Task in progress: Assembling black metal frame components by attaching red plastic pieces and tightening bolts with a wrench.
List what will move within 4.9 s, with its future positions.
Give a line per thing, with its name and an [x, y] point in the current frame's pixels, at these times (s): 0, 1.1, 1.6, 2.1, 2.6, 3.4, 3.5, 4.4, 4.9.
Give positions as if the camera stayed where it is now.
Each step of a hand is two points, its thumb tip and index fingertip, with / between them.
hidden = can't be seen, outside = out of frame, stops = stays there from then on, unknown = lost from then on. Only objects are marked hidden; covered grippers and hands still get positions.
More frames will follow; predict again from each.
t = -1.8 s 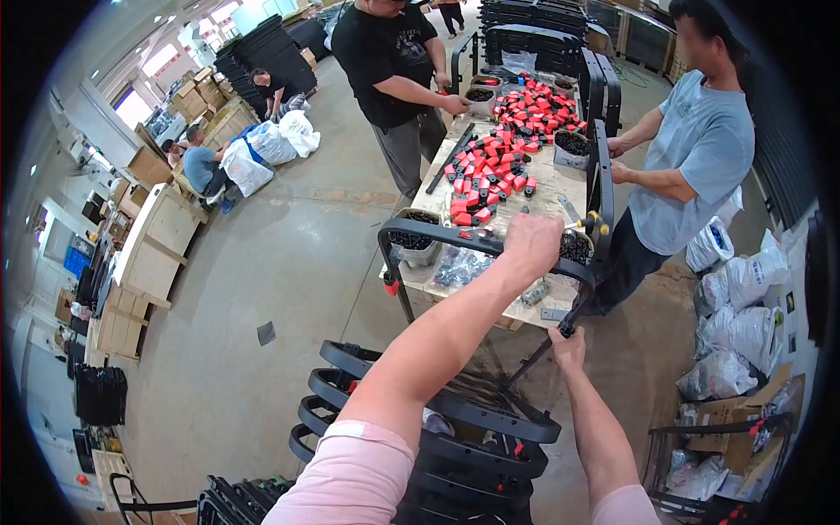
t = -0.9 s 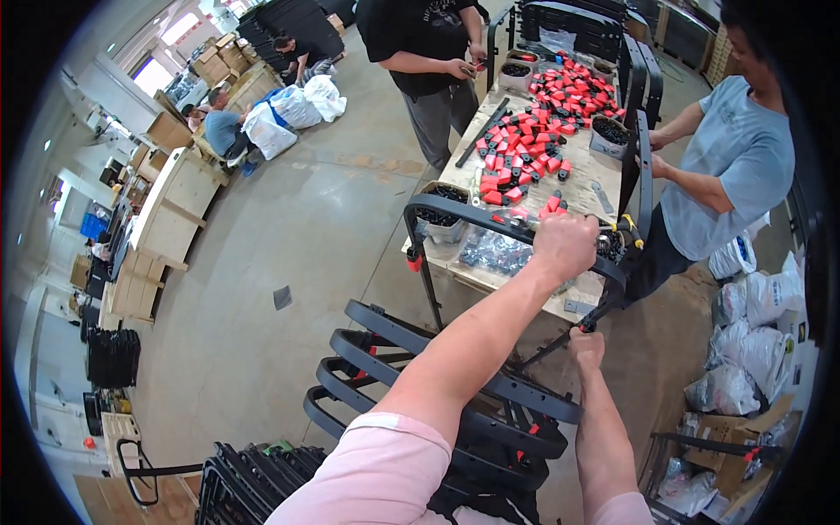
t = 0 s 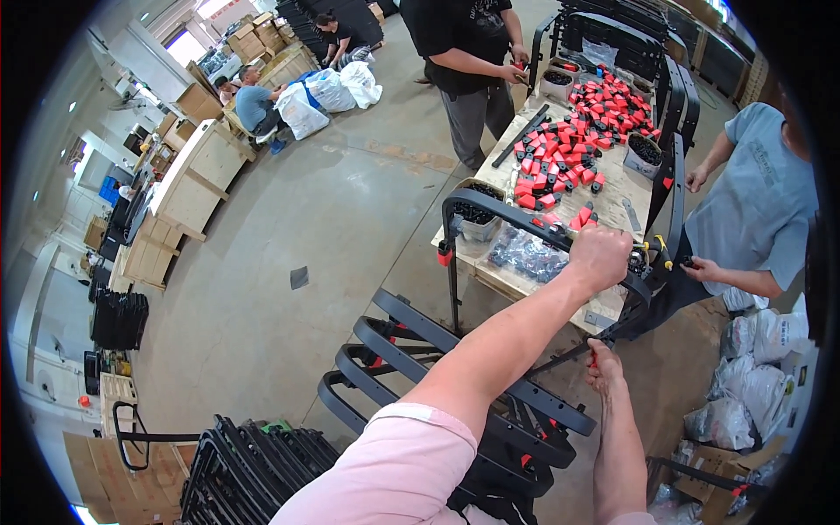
black U-shaped metal frame with red clips: [538, 227] [535, 238] [538, 235] [545, 234] [564, 237] stops
black U-shaped metal frame with red clips: [482, 367] [482, 367] [482, 367] [490, 374] [534, 296] [544, 260] [543, 258] [539, 256] [549, 266]
metal ratchet wrench: [635, 256] [623, 254] [627, 254] [621, 248] [625, 223] [597, 361] [594, 374] [545, 364] [560, 379]
black and yellow T-handle wrench: [659, 252] [652, 245] [655, 246] [653, 242] [666, 176] [645, 334] [636, 348] [606, 384] [609, 374]
left hand: [619, 255]/[618, 251] [608, 254]/[608, 249] [613, 251]/[612, 247] [610, 245]/[611, 243] [648, 227]/[641, 215] [609, 369]/[615, 361] [600, 385]/[608, 374] [568, 360]/[567, 350] [582, 365]/[582, 366]
right hand: [592, 339]/[594, 353] [585, 347]/[607, 335] [586, 335]/[606, 329] [561, 429]/[580, 397] [606, 358]/[618, 337] [641, 357]/[659, 334] [624, 360]/[649, 338] [603, 388]/[604, 380] [604, 378]/[607, 370]

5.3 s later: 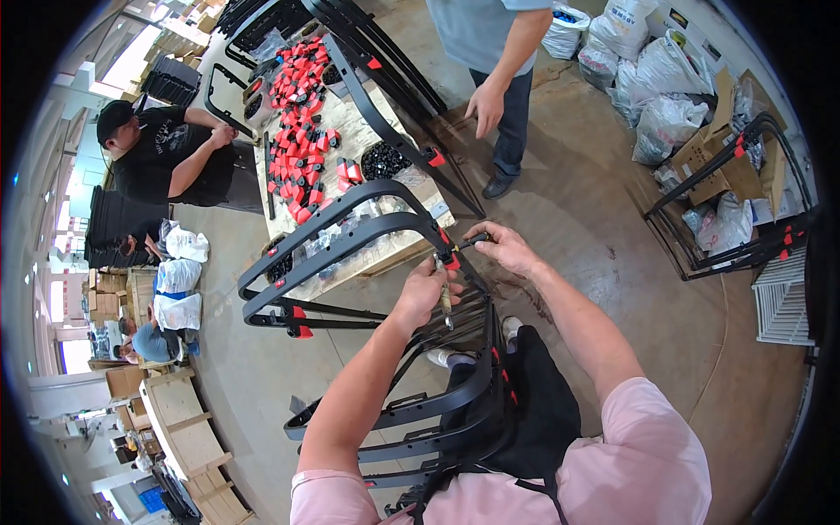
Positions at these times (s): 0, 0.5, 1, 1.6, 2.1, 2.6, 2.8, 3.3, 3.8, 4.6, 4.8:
left hand: [447, 268]/[452, 264] [445, 267]/[451, 264] [445, 269]/[450, 261] [443, 265]/[448, 259] [444, 267]/[442, 258] [450, 270]/[436, 255] [443, 258]/[447, 266] [441, 253]/[438, 252] [456, 270]/[430, 251] [456, 262]/[443, 252] [450, 265]/[450, 273]

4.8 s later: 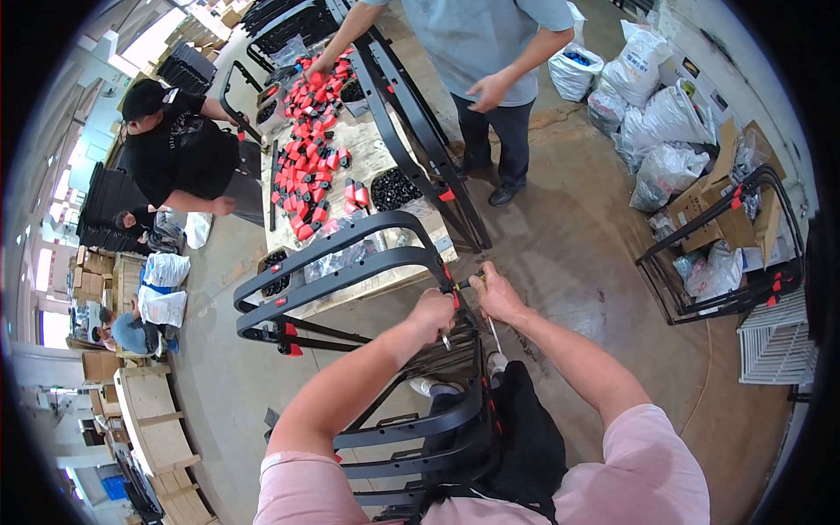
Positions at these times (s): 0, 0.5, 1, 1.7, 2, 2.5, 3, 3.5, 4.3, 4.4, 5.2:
metal ratchet wrench: [444, 328] [449, 317] [438, 327] [438, 315] [443, 311] [445, 311] [450, 327] [445, 318] [443, 317] [441, 316] [417, 312]
black and yellow T-handle wrench: [476, 277] [479, 279] [479, 279] [477, 279] [481, 280] [481, 280] [485, 280] [482, 277] [479, 281] [479, 278] [435, 280]
left hand: [450, 300]/[448, 308] [456, 306]/[434, 286] [454, 305]/[453, 306] [450, 312]/[437, 301] [457, 317]/[432, 296] [462, 319]/[430, 294] [463, 311]/[458, 312] [451, 315]/[441, 305] [453, 315]/[443, 309] [452, 313]/[446, 311] [420, 313]/[415, 307]
right hand: [472, 278]/[481, 276] [474, 278]/[485, 271] [470, 279]/[482, 273] [471, 277]/[486, 278] [474, 278]/[489, 279] [476, 279]/[488, 276] [478, 279]/[491, 278] [475, 278]/[489, 278] [476, 277]/[486, 272] [476, 277]/[485, 271] [463, 281]/[458, 268]

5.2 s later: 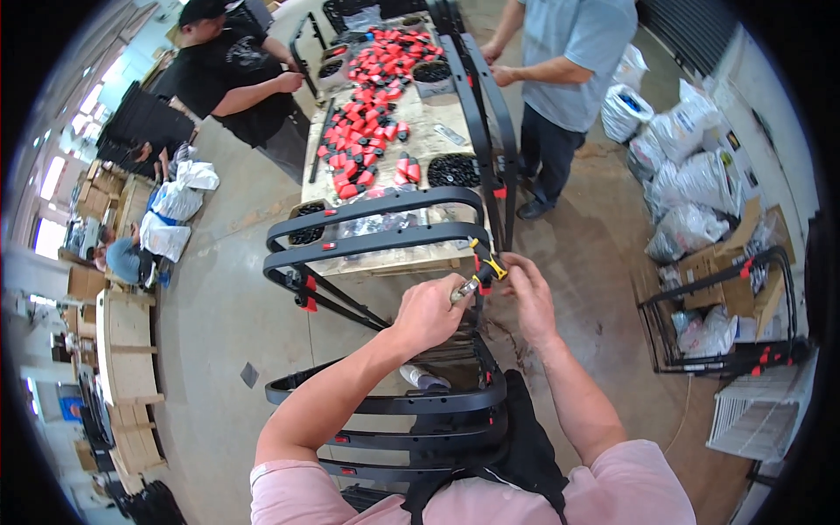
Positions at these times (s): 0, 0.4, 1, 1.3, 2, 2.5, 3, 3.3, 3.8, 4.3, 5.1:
metal ratchet wrench: [463, 290] [419, 220] [415, 219] [420, 214] [408, 223] [389, 233] [461, 289] [456, 296] [456, 310] [451, 311] [458, 307]
black and yellow T-handle wrench: [488, 264] [428, 195] [417, 191] [428, 185] [407, 186] [407, 196] [543, 247] [520, 282] [515, 278] [517, 277] [509, 277]
left hand: [468, 292]/[461, 286] [419, 230]/[411, 225] [429, 228]/[416, 219] [424, 228]/[412, 220] [415, 224]/[404, 222] [410, 230]/[405, 228] [472, 298]/[457, 285] [465, 297]/[462, 291] [471, 297]/[469, 285] [473, 290]/[474, 287] [477, 295]/[479, 289]
right hand: [509, 273]/[505, 260] [484, 283]/[503, 277] [493, 285]/[503, 292] [489, 279]/[500, 293] [478, 296]/[503, 302] [482, 290]/[494, 286] [540, 249]/[531, 248] [516, 281]/[513, 279] [510, 276]/[505, 275] [509, 281]/[504, 274] [504, 282]/[503, 275]

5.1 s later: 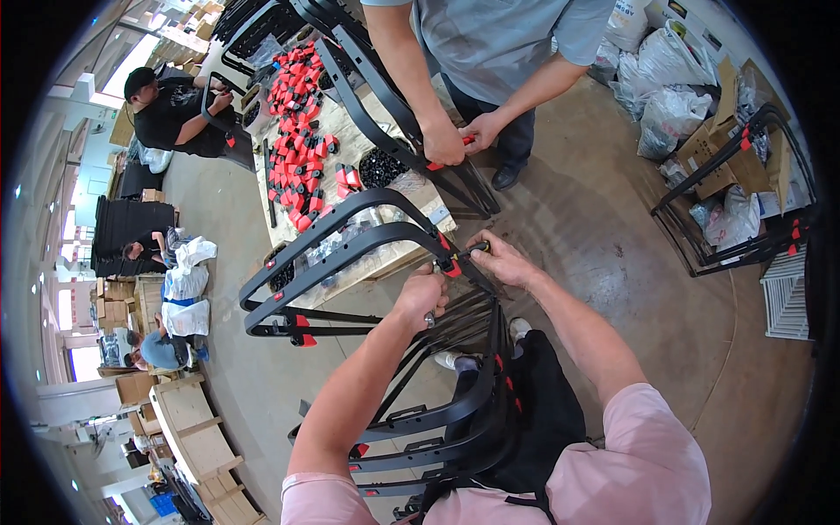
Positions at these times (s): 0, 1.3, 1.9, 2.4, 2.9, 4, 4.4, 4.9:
black U-shaped metal frame with red clips: [400, 424] [400, 424] [400, 424] [400, 424] [383, 393] [339, 286] stops
metal ratchet wrench: [432, 298] [442, 288] [442, 285] [418, 290] [363, 392] [410, 294] [423, 305] [439, 323]
black and yellow T-handle wrench: [478, 247] [479, 246] [479, 243] [492, 246] [521, 246] [576, 315] [537, 289] [508, 269]
left hand: [446, 279]/[448, 272] [450, 274]/[444, 273] [452, 274]/[437, 261] [423, 294]/[424, 300] [387, 412]/[362, 393] [404, 306]/[401, 303] [425, 294]/[430, 290] [444, 303]/[444, 296]
right hand: [472, 254]/[472, 247] [470, 242]/[486, 245] [470, 239]/[488, 242] [484, 242]/[491, 244] [514, 248]/[511, 259] [572, 315]/[570, 318] [535, 292]/[539, 297] [508, 270]/[504, 268]

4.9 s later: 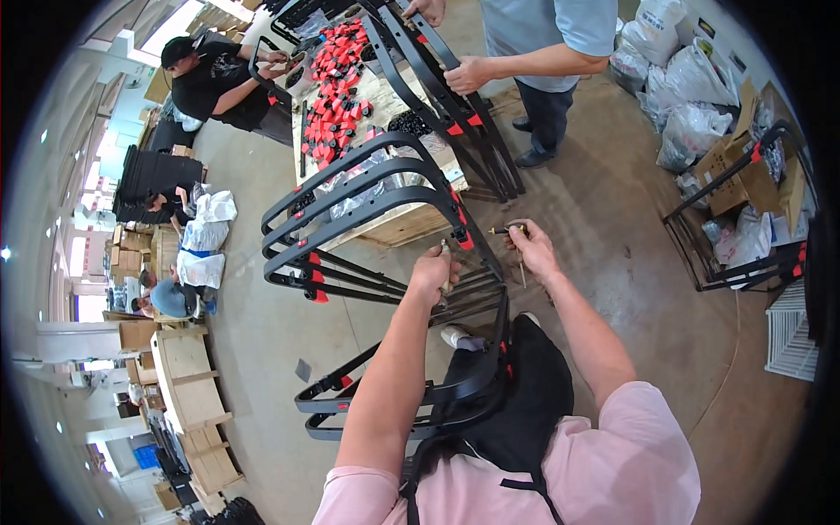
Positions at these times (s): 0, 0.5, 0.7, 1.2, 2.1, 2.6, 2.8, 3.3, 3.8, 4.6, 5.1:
metal ratchet wrench: [444, 269] [453, 265] [454, 266] [453, 265] [463, 263] [466, 257] [466, 252] [472, 263] [465, 258] [469, 260] [473, 257]
left hand: [450, 250]/[452, 246] [457, 247]/[460, 242] [458, 246]/[462, 241] [459, 245]/[462, 242] [470, 248]/[467, 236] [470, 248]/[469, 235] [468, 245]/[463, 231] [473, 243]/[475, 237] [472, 252]/[456, 234] [480, 244]/[478, 238] [482, 245]/[474, 236]
right hand: [514, 229]/[511, 228] [499, 227]/[495, 227] [498, 226]/[493, 224] [496, 224]/[489, 220] [497, 229]/[493, 226] [500, 230]/[499, 228] [497, 219]/[499, 234] [501, 227]/[501, 229] [497, 218]/[499, 233] [504, 215]/[504, 233] [506, 216]/[505, 233]

